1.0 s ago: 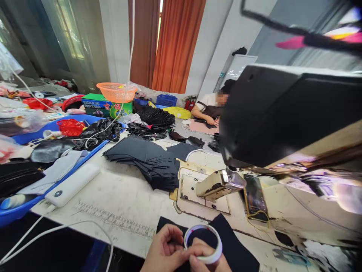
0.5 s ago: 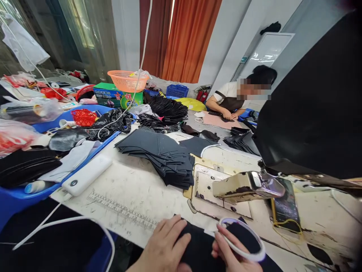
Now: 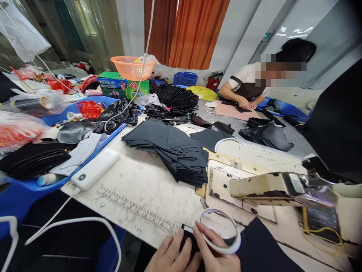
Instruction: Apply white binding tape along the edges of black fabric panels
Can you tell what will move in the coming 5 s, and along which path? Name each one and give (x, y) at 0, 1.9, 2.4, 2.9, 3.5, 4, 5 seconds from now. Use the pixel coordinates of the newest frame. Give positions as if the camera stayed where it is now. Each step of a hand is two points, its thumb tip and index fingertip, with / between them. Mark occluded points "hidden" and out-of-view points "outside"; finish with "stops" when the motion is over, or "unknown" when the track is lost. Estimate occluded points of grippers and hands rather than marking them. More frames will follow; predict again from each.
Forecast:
white tape roll: (219, 231) hidden (258, 245) (256, 241) (262, 241) (260, 226) (289, 237)
black fabric panel: (249, 253) hidden hidden (236, 269) outside outside outside

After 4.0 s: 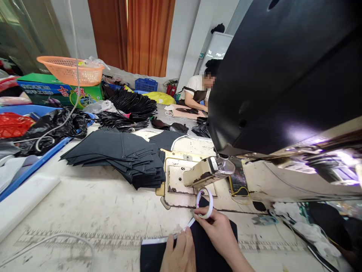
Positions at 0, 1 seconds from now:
white tape roll: (205, 203) (222, 203)
left hand: (190, 244)/(190, 231) (197, 250)/(198, 237)
right hand: (196, 213)/(193, 214) (210, 210)/(208, 208)

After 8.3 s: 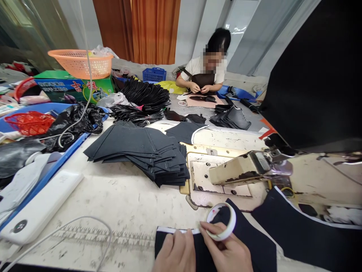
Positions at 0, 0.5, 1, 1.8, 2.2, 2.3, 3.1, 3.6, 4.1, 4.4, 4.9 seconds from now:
white tape roll: (221, 222) (239, 218) (236, 207) (234, 204) (225, 206) (233, 205) (223, 203) (216, 208) (221, 222) (235, 220) (243, 211)
black fabric panel: (206, 252) (220, 252) (224, 253) (225, 253) (224, 255) (223, 252) (223, 252) (222, 253) (223, 259) (224, 263) (226, 259)
left hand: (196, 250)/(194, 234) (209, 258)/(208, 243) (210, 250)/(213, 237) (210, 252)/(213, 237) (219, 249)/(216, 237) (219, 249)/(216, 237) (220, 246)/(217, 238) (215, 245)/(211, 229) unknown
right hand: (201, 230)/(199, 227) (226, 229)/(221, 226) (221, 217)/(217, 214) (220, 216)/(216, 213) (216, 230)/(216, 223) (218, 227)/(219, 221) (216, 219)/(216, 215) (214, 219)/(213, 217) (215, 241)/(209, 233) (220, 234)/(214, 228) (226, 219)/(223, 216)

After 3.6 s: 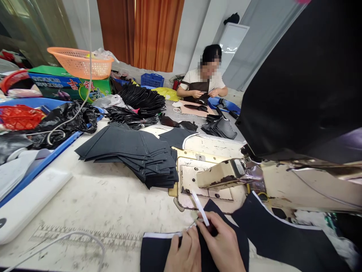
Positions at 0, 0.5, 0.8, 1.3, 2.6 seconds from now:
white tape roll: (200, 209) (204, 221) (215, 219) (223, 211) (224, 205)
black fabric panel: (204, 252) (204, 256) (204, 259) (206, 256) (216, 256)
right hand: (198, 219)/(197, 218) (198, 239)/(193, 233) (202, 232)/(198, 227) (209, 219)/(207, 216) (209, 211)/(207, 209)

